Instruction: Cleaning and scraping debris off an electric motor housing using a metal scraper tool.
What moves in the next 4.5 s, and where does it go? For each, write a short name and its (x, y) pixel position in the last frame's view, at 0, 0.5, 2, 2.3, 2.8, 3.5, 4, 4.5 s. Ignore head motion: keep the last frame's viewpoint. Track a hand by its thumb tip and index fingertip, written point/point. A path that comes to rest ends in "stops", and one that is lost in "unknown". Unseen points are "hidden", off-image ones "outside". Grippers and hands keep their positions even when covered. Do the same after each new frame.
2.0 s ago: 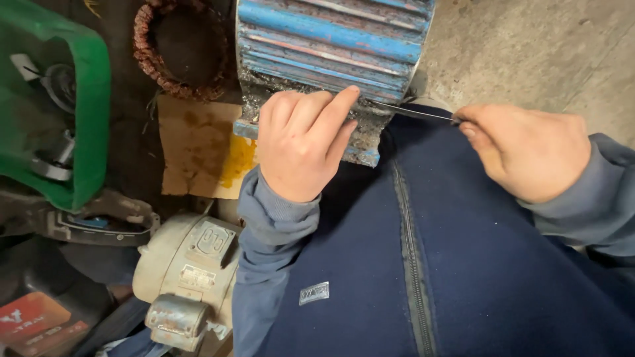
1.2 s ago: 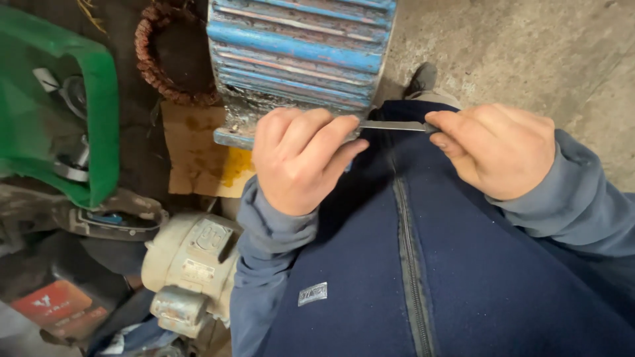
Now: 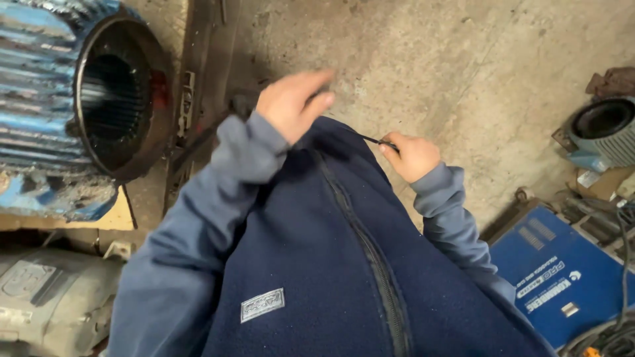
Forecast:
blue finned motor housing: (65, 104) (65, 104) (55, 67) (53, 67) outside (17, 111) (25, 110) (25, 109)
thin metal scraper: (382, 143) (335, 99) hidden hidden (7, 66) (1, 77) (50, 90) (36, 94)
left hand: (329, 99)/(331, 72) (210, 235)/(207, 204) outside/(7, 76) (54, 154)/(75, 117) outside outside outside outside
right hand: (381, 147)/(384, 143) (344, 121)/(349, 100) (91, 43)/outside outside (24, 74)/outside (35, 87)/outside (87, 100)/(27, 67) (84, 100)/(11, 80)

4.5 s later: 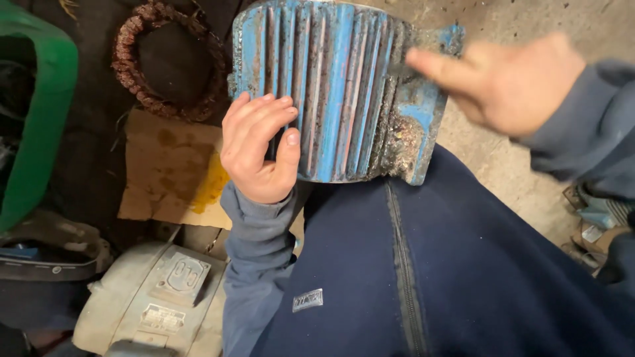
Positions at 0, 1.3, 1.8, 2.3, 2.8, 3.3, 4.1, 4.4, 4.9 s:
blue finned motor housing: (339, 94) (349, 89) (352, 103) (351, 107) (362, 102) (364, 95) (367, 98) (364, 101) (368, 105)
thin metal scraper: (409, 69) (430, 19) (442, 46) (449, 63) (428, 95) (433, 95) (427, 112) (420, 108) (423, 128)
left hand: (292, 125)/(290, 109) (295, 126)/(296, 113) (298, 130)/(295, 120) (305, 130)/(300, 121) (316, 130)/(316, 120) (318, 126)/(320, 116) (317, 128)/(318, 119) stops
right hand: (457, 77)/(413, 51) (460, 41)/(440, 16) unknown

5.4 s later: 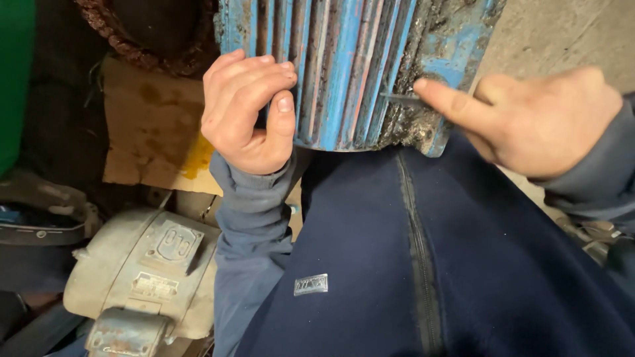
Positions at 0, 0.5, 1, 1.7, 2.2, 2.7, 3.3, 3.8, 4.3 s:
blue finned motor housing: (352, 58) (353, 58) (348, 61) (343, 68) (350, 76) (333, 121) (305, 110) stops
thin metal scraper: (412, 99) (407, 128) (408, 114) (406, 143) (435, 121) (519, 111) hidden hidden (520, 158)
left hand: (286, 88)/(288, 77) (284, 91)/(285, 79) (277, 93)/(278, 81) (280, 93)/(280, 79) (288, 98)/(289, 83) (288, 99)/(287, 91) (288, 183)/(256, 173) (323, 182)/(292, 173) (475, 167)/(489, 153)
right hand: (460, 121)/(424, 85) (451, 143)/(414, 112) (451, 138)/(415, 104) (469, 160)/(412, 132) (498, 158)/(461, 121) (434, 139)/(435, 118) (339, 75)/(321, 74) unknown

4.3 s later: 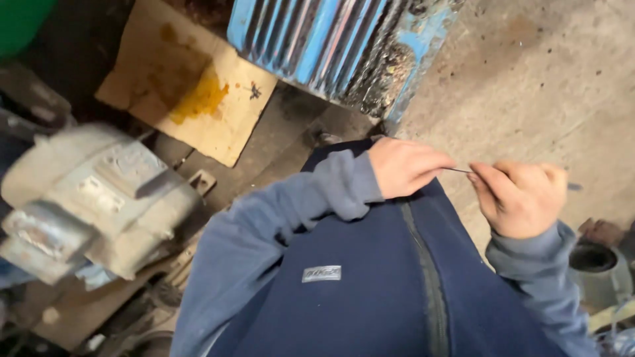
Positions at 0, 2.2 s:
blue finned motor housing: (337, 45) outside
thin metal scraper: (471, 173) outside
left hand: (435, 173)/(449, 162) outside
right hand: (470, 175)/(476, 167) (328, 2)/outside

